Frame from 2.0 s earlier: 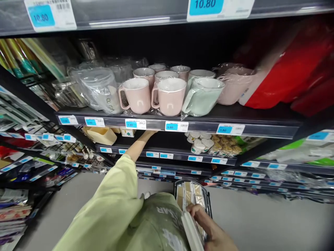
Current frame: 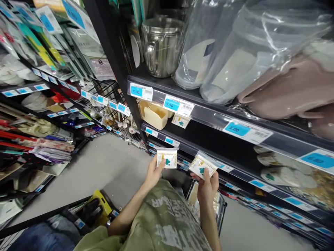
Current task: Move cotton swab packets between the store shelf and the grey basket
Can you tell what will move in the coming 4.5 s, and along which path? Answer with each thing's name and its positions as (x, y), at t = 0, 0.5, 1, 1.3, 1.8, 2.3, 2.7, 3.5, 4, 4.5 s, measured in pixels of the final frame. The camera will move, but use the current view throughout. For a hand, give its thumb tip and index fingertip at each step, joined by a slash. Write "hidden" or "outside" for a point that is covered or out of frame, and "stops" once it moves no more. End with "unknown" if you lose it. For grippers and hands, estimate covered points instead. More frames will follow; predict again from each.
cotton swab packet: (167, 158) (149, 151) (147, 158) (152, 160) (176, 164) (171, 164) (171, 160) (180, 155) (180, 122) (181, 119)
cotton swab packet: (203, 166) (199, 175) (212, 178) (222, 181) (226, 191) (179, 167) (172, 164) (181, 159) (180, 126) (180, 123)
left hand: (166, 159)/(166, 157) (157, 152)/(157, 156) (156, 160)/(154, 166) (161, 163)/(158, 168) (173, 163)/(175, 162) (169, 164)/(170, 161) (175, 169)/(170, 159) (168, 165)/(165, 155) (161, 169)/(164, 165) (164, 166)/(167, 162)
right hand: (206, 168)/(207, 167) (202, 172)/(201, 171) unknown

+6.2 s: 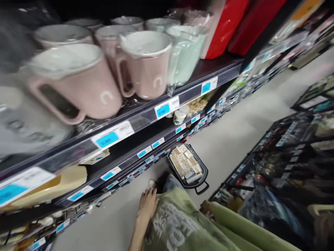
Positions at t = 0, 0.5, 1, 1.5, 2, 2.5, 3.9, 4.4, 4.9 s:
cotton swab packet: hidden hidden hidden (185, 161) (185, 161) (183, 160) (159, 217) outside outside
cotton swab packet: hidden hidden hidden (191, 166) (190, 161) (188, 161) (161, 221) (147, 234) outside
left hand: (156, 197)/(157, 190) (174, 185)/(172, 182) (187, 172)/(184, 172) (184, 180)/(182, 181) (185, 178)/(184, 179) (183, 179)/(181, 181) (146, 233)/(151, 221) unknown

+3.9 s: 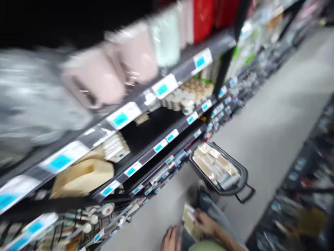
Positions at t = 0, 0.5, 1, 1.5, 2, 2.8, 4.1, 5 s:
cotton swab packet: (189, 219) outside outside outside outside outside outside outside
cotton swab packet: (193, 225) (179, 238) outside outside outside outside outside outside

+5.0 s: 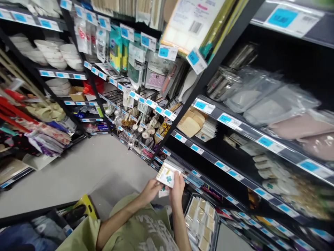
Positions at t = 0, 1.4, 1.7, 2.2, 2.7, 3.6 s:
cotton swab packet: (164, 190) (150, 160) (147, 157) (161, 170) (163, 173) (163, 173)
cotton swab packet: (169, 174) (170, 169) (169, 170) (191, 186) (190, 187) (167, 177)
left hand: (165, 182)/(167, 184) (147, 163)/(150, 162) (144, 161)/(147, 159) (157, 174)/(160, 172) (158, 178)/(166, 180) (157, 170)/(158, 169)
right hand: (177, 171)/(173, 173) (175, 173)/(174, 171) (178, 173)/(176, 172) (183, 179)/(186, 172) (182, 179)/(184, 172) (168, 173)/(172, 171)

